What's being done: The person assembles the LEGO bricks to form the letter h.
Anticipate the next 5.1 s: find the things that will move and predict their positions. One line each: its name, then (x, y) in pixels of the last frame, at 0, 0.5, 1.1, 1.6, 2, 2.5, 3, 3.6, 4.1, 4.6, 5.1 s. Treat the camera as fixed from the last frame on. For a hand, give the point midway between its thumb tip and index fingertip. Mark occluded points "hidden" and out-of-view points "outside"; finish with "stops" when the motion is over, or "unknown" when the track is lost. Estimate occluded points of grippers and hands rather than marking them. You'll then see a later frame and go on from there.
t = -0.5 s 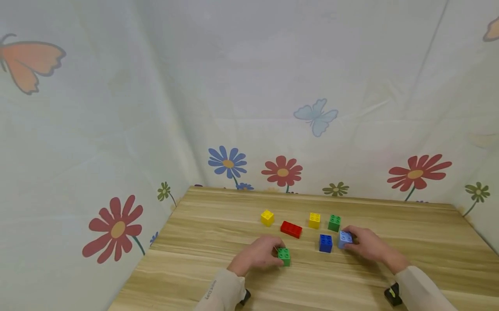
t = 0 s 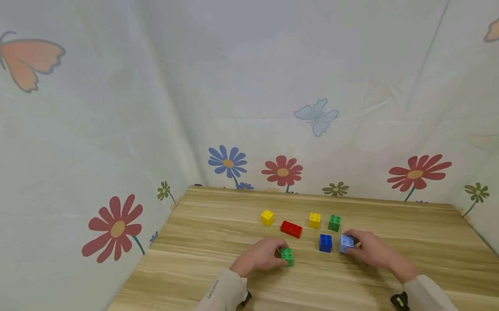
light blue square brick: (347, 244) (343, 244) (324, 242) (309, 243) (299, 245) (292, 246) (289, 247) stops
right hand: (336, 241) (331, 242) (314, 241) (299, 243) (290, 244) (283, 243) stops

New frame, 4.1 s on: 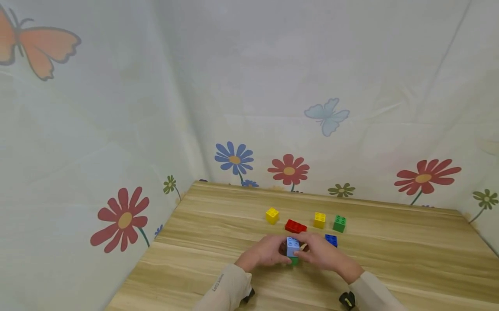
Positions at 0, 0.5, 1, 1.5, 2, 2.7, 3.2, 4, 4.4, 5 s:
green square brick: (295, 260) (294, 260) (294, 261) (294, 262) (295, 261) (295, 262) (295, 261) (269, 243) (259, 236) (250, 227)
light blue square brick: (293, 246) (293, 247) (293, 248) (294, 249) (294, 248) (293, 249) (292, 248) (266, 232) (256, 225) (247, 216)
left hand: (287, 251) (288, 250) (288, 250) (287, 251) (285, 253) (286, 253) (286, 252) (262, 237) (251, 229) (242, 220)
right hand: (284, 243) (285, 242) (286, 243) (285, 242) (286, 243) (286, 244) (287, 243) (304, 237) (309, 236) (310, 237)

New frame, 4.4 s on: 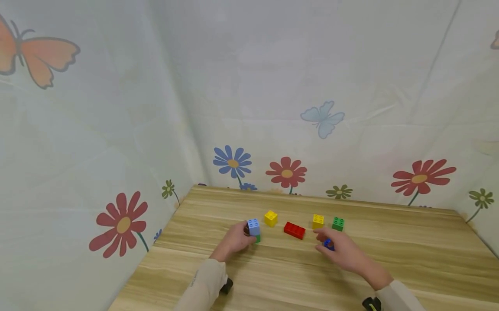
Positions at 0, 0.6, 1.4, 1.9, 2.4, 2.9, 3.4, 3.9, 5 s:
green square brick: (257, 238) (249, 230) (245, 226) stops
light blue square brick: (254, 227) (246, 219) (242, 217) stops
left hand: (250, 232) (240, 223) (235, 226) (249, 230) (260, 221) (262, 216) (265, 217) (265, 216) (266, 225)
right hand: (307, 238) (309, 239) (318, 237) (320, 237) (319, 236) (318, 238) stops

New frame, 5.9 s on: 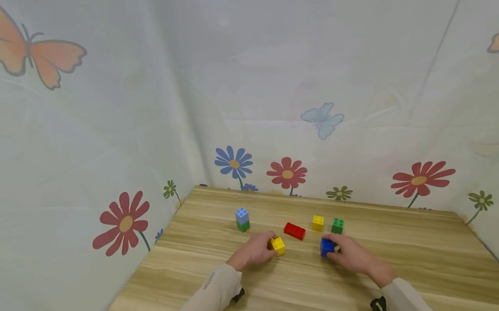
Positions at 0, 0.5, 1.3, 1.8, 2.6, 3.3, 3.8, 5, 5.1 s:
yellow square brick: (278, 246) (284, 252) (287, 256) (287, 256) (287, 259) stops
dark blue square brick: (327, 248) (319, 249) (307, 249) (300, 248) (293, 249) (290, 250) stops
left hand: (273, 244) (277, 251) (280, 255) stops
right hand: (317, 243) (310, 245) (299, 247) (291, 245) (285, 246) (283, 246) stops

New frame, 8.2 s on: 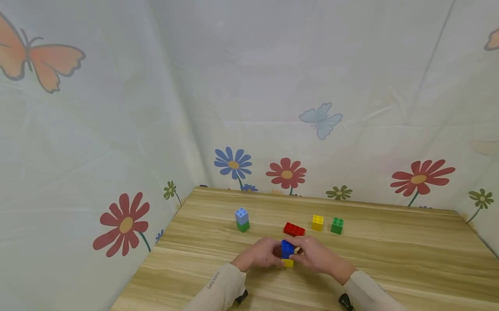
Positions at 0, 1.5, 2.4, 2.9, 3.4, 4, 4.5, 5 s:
right hand: (279, 246) (281, 245) (292, 233) (287, 229) (286, 228) (289, 231) (292, 232) (292, 234)

